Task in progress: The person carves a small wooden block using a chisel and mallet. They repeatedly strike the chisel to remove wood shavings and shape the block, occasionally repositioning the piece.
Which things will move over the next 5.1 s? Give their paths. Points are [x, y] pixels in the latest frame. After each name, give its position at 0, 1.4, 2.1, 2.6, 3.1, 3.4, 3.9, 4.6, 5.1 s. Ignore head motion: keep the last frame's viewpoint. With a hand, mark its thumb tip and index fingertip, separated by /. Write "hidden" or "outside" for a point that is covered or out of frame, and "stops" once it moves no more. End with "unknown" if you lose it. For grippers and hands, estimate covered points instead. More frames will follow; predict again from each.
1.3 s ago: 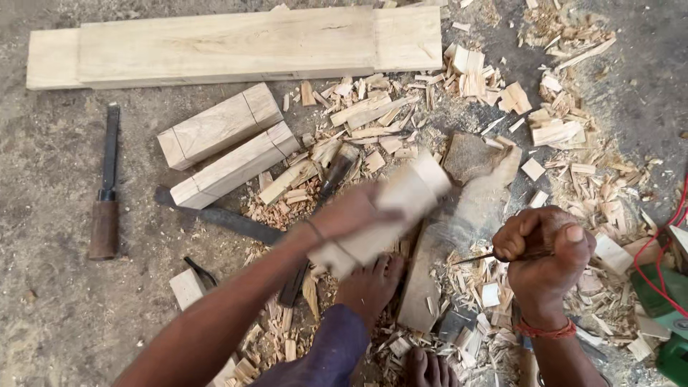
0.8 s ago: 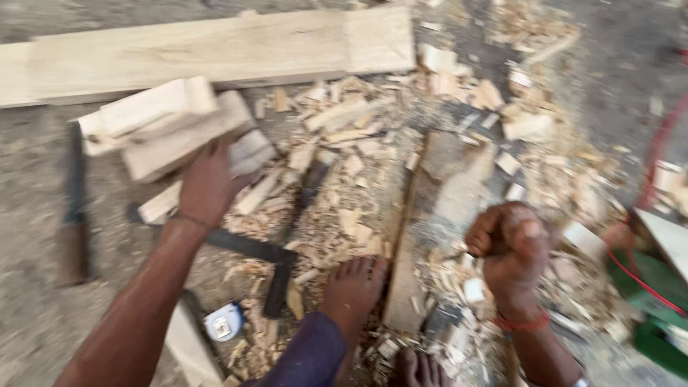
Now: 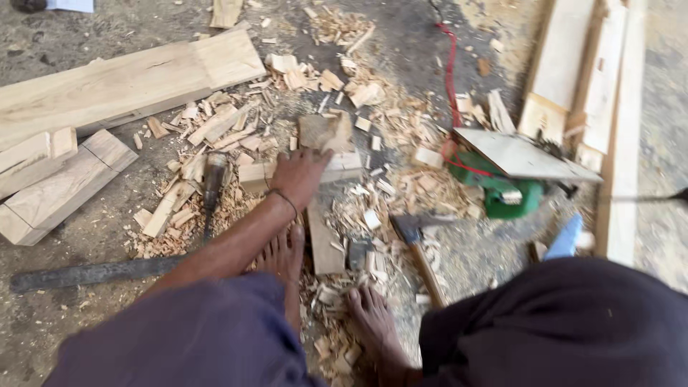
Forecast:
chisel with round reddish wooden handle: [661, 198] [438, 100] [390, 121] [405, 126] [402, 126] [395, 139] [378, 137] [383, 109] [382, 101]
adze hammer with wooden handle: [418, 252] [418, 252] [426, 259] [442, 247] [544, 111] [494, 131] [469, 157] [476, 125] [474, 126]
left hand: [314, 170]/[328, 152] [420, 153]/[417, 100] [413, 141]/[402, 111] [421, 159]/[419, 116] [411, 157]/[410, 131] [408, 168]/[399, 134] [402, 152]/[387, 125] [402, 129]/[396, 107] [402, 126]/[398, 98]
right hand: [354, 309]/[355, 288] [404, 113]/[428, 87] [426, 275]/[428, 269] [431, 228]/[426, 243] [422, 210]/[427, 214] [484, 129]/[494, 161] [459, 150]/[465, 176] [471, 119]/[487, 163] [469, 119]/[485, 164]

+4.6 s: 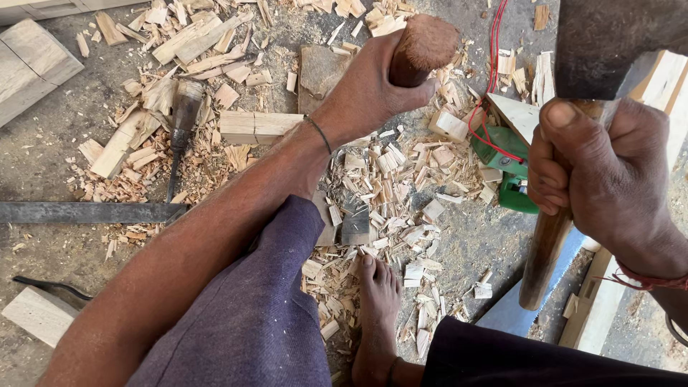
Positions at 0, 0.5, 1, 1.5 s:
chisel with round reddish wooden handle: [417, 57] [417, 45] [432, 63] [422, 89]
adze hammer with wooden handle: [581, 124] [577, 122] [584, 118] [530, 146]
left hand: [436, 91]/[434, 58] [436, 86]/[439, 45] [445, 98]/[445, 61] [429, 125]/[429, 81]
right hand: [555, 103]/[552, 167] [549, 102]/[547, 167] [585, 101]/[564, 164] [505, 111]/[509, 160]

